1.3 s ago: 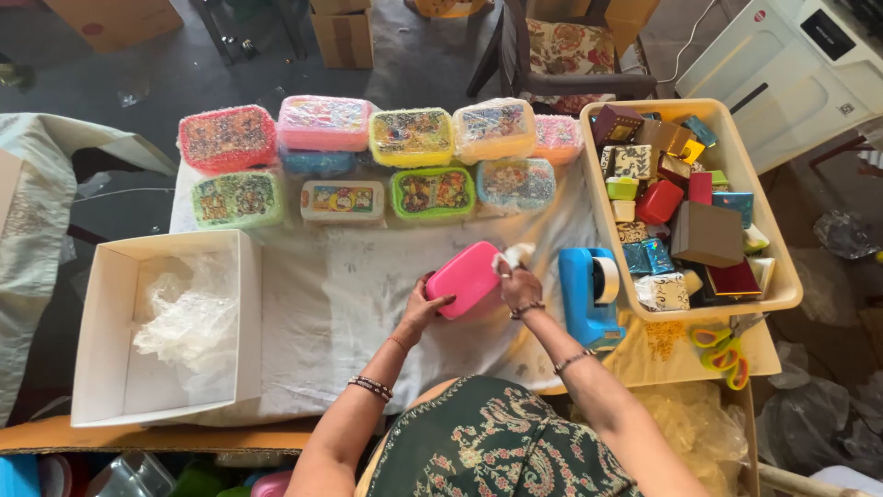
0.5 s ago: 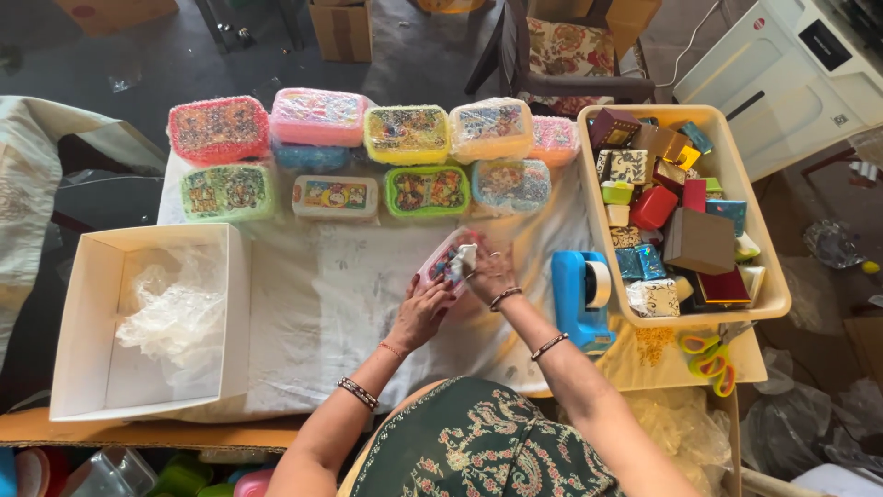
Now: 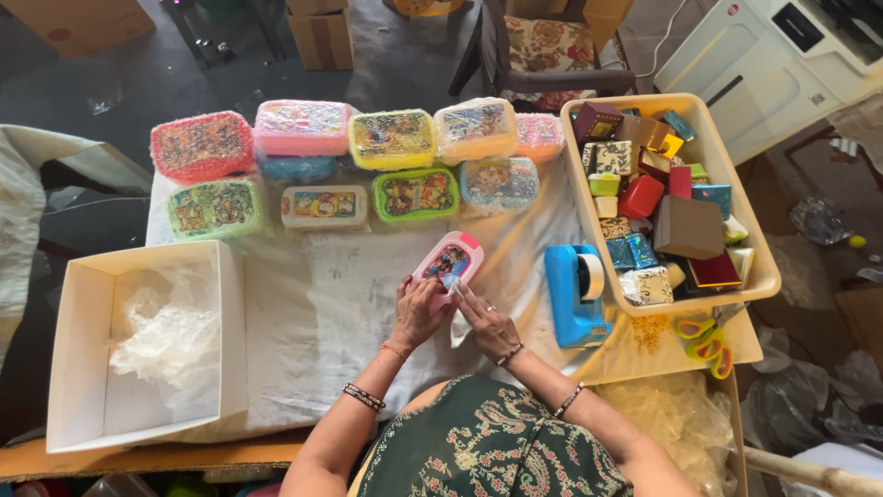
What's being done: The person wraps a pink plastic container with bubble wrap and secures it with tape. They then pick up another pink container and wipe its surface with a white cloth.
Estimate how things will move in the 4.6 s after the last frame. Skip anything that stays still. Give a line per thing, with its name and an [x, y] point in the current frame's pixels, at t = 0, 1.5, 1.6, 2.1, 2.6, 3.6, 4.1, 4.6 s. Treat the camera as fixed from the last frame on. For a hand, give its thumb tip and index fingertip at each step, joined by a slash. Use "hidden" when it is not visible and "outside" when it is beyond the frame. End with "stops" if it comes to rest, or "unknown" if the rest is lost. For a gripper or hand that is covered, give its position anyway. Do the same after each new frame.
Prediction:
white wiping cloth: [458, 312] [510, 302] stops
clear bubble wrap sheet: hidden hidden hidden hidden hidden [658, 419] [725, 430] [652, 407]
left hand: [450, 304]/[443, 289] [447, 302]/[445, 286] [447, 302]/[445, 286] [463, 310]/[456, 290] [466, 313]/[457, 289] [462, 315]/[451, 289] [463, 312]/[448, 287] [626, 417]/[654, 354]
right hand: [478, 322]/[455, 293] [630, 413]/[633, 406] [656, 419]/[674, 408] [603, 417]/[608, 400] [594, 418]/[593, 411] [626, 414]/[633, 425] [807, 384]/[792, 404] [640, 397]/[632, 391]

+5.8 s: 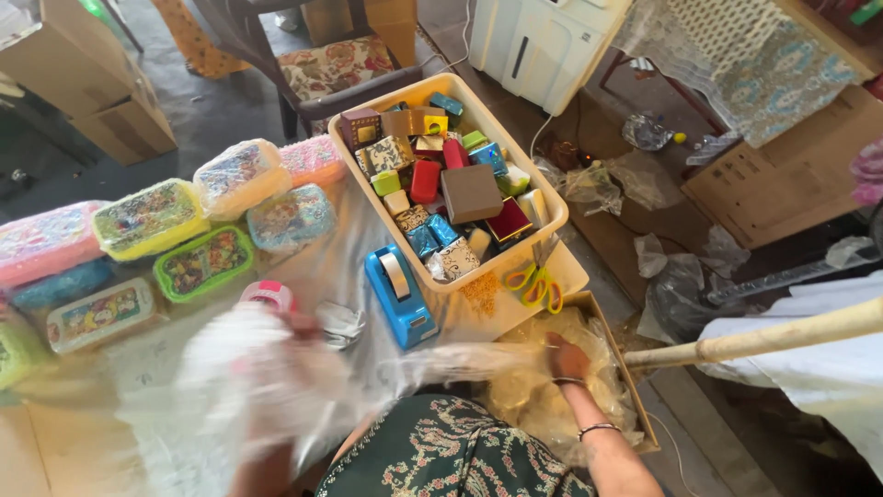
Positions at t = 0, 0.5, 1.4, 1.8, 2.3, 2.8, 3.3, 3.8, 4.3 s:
clear bubble wrap sheet: [248, 373] [182, 402] [296, 408] [304, 412] [278, 383] [235, 391] [163, 447] [206, 394] [200, 336]
left hand: [249, 330]/[259, 332] [193, 371]/[203, 356] [301, 375]/[299, 349] [304, 375]/[305, 355] [254, 340]/[261, 313] [154, 387]/[140, 372] [165, 382]/[165, 365] [122, 395]/[114, 382] [195, 352]/[203, 350]
right hand: [551, 334]/[551, 337] [544, 344]/[565, 336] [576, 354]/[576, 349] [558, 347]/[561, 345] [369, 340]/[361, 325] [294, 334]/[290, 318] [213, 371]/[216, 346] [283, 332]/[284, 321] [278, 292]/[301, 256]

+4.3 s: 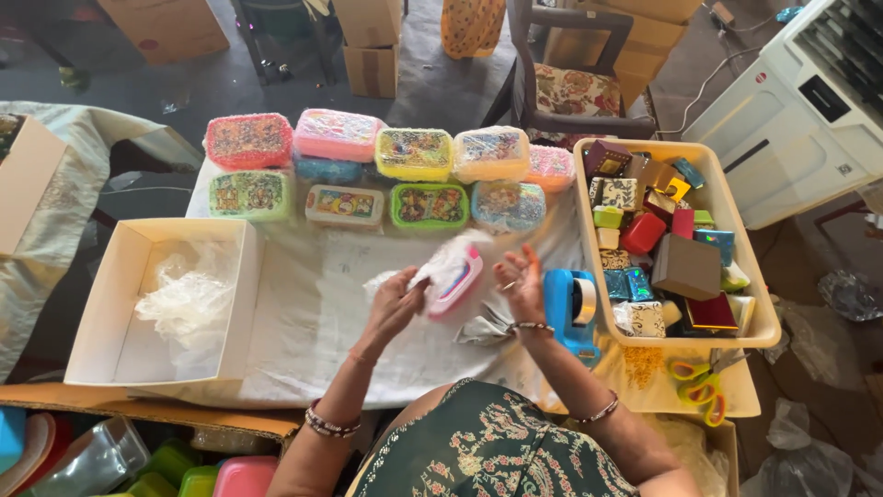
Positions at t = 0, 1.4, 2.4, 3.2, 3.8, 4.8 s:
pink lunch box with cartoon lid: [454, 283] [454, 283] [454, 283] [454, 283] [447, 278] [480, 294]
clear bubble wrap sheet: [435, 269] [432, 283] [409, 296] [408, 303] [411, 308] [408, 294]
left hand: [428, 279]/[427, 281] [440, 329]/[430, 295] [404, 288]/[438, 294] [442, 333]/[439, 305] [442, 357]/[416, 302] [516, 315]/[510, 280]
right hand: [501, 266]/[526, 245] [500, 271]/[494, 275] [478, 289]/[471, 284] [475, 314]/[480, 306] [458, 263]/[471, 238] [518, 297]/[497, 280]

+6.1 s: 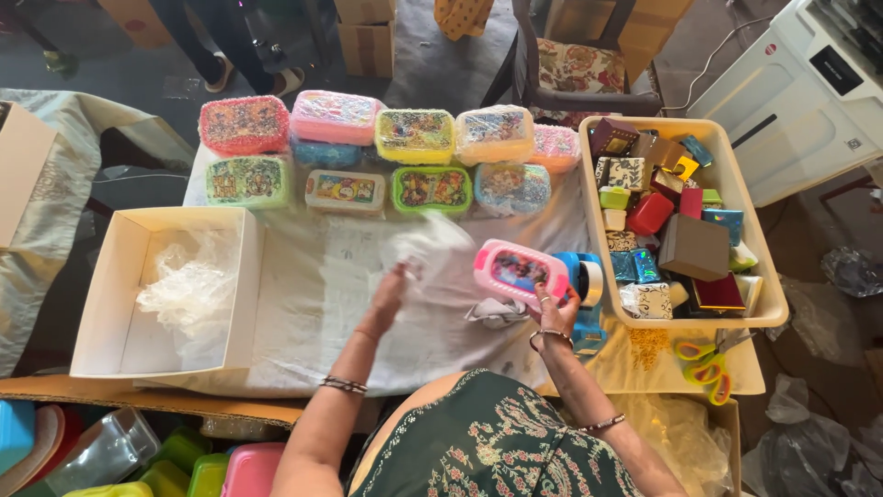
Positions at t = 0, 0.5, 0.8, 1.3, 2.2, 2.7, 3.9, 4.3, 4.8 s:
pink lunch box with cartoon lid: [521, 273] [469, 287] [509, 244] [503, 278] [504, 266] [504, 266] [413, 301] [424, 296] [462, 277]
clear bubble wrap sheet: [430, 257] [338, 246] [326, 256] [404, 289] [396, 289] [400, 291] [418, 294] [428, 292] [428, 293]
left hand: [404, 264]/[418, 263] [330, 264]/[346, 249] [337, 262]/[350, 255] [451, 342]/[440, 320] [385, 330]/[379, 302] [442, 341]/[438, 306] [473, 344]/[477, 317] [473, 359]/[475, 322] [448, 354]/[453, 332]
right hand: [540, 284]/[563, 282] [496, 287]/[492, 287] [536, 256]/[531, 257] [520, 285]/[537, 273] [458, 322]/[456, 293] [465, 322]/[462, 296] [427, 327]/[419, 275] [432, 319]/[428, 278] [464, 294]/[475, 258]

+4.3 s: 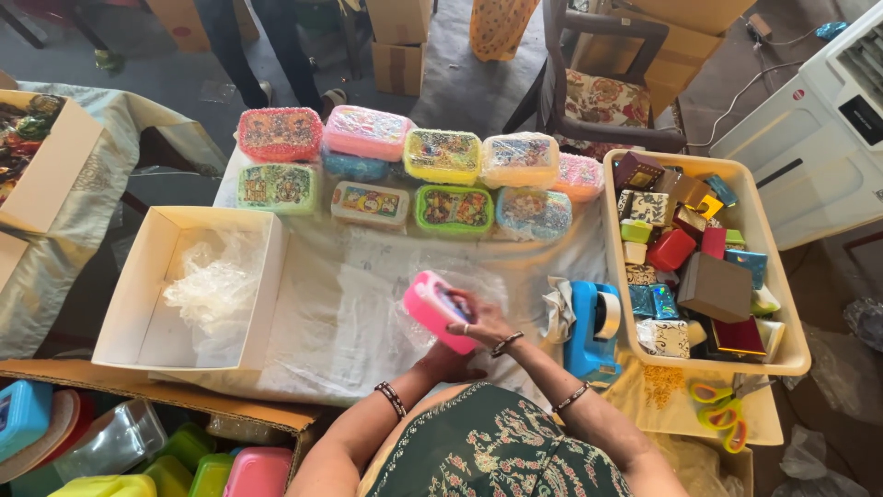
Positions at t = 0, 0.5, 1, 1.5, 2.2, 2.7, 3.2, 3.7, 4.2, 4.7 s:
pink lunch box with cartoon lid: [441, 311] [480, 294] [464, 312] [465, 312] [467, 315] [463, 315] [463, 316] [462, 310] [472, 309] [470, 304]
clear bubble wrap sheet: [444, 306] [445, 308] [458, 310] [464, 315] [451, 318] [456, 317] [453, 313] [456, 304] [470, 307] [467, 298]
left hand: [485, 378]/[489, 341] [460, 371]/[468, 349] [463, 370]/[459, 364] [432, 270]/[420, 280] [392, 324]/[391, 312] [418, 314]/[408, 295] [398, 274]/[392, 274] [457, 374]/[459, 352] [482, 361]/[486, 361] [487, 327]/[497, 309]
right hand: [448, 334]/[447, 293] [481, 311]/[494, 277] [469, 344]/[464, 299] [471, 345]/[465, 298] [472, 346]/[467, 300] [470, 347]/[464, 301] [471, 347]/[464, 303] [469, 341]/[465, 296] [478, 339]/[475, 297] [495, 326]/[474, 303]

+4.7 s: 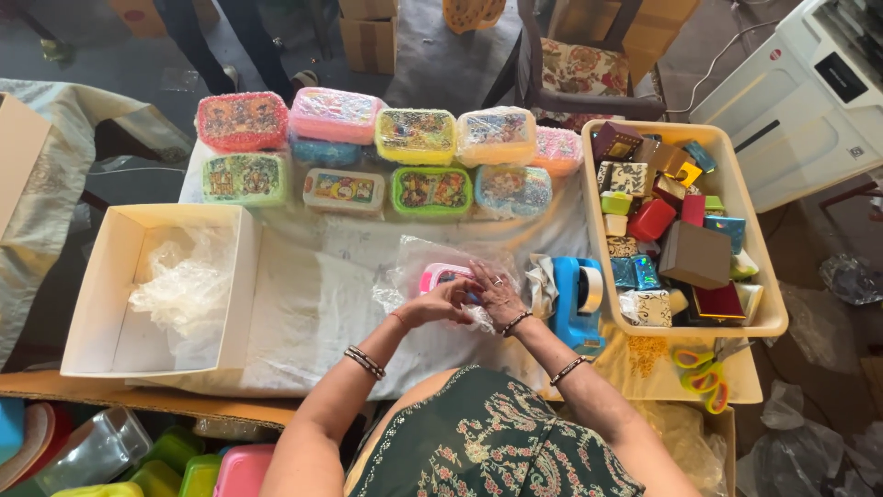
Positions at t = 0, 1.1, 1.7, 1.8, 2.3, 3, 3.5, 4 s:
pink lunch box with cartoon lid: [454, 287] [468, 297] [465, 294] [470, 294] [464, 294] [464, 292] stops
left hand: [472, 310]/[481, 291] [463, 308]/[461, 275] [464, 293]/[456, 272] [461, 291]/[457, 274] [445, 295]/[433, 290] [474, 312]/[472, 276] [462, 261]/[460, 254] [453, 268]/[436, 267]
right hand: [480, 308]/[458, 285] [476, 319]/[483, 315] [502, 284]/[501, 285] [498, 269]/[498, 269] [491, 264]/[495, 263] [509, 264]/[509, 261] [473, 306]/[480, 268] [475, 310]/[476, 267]

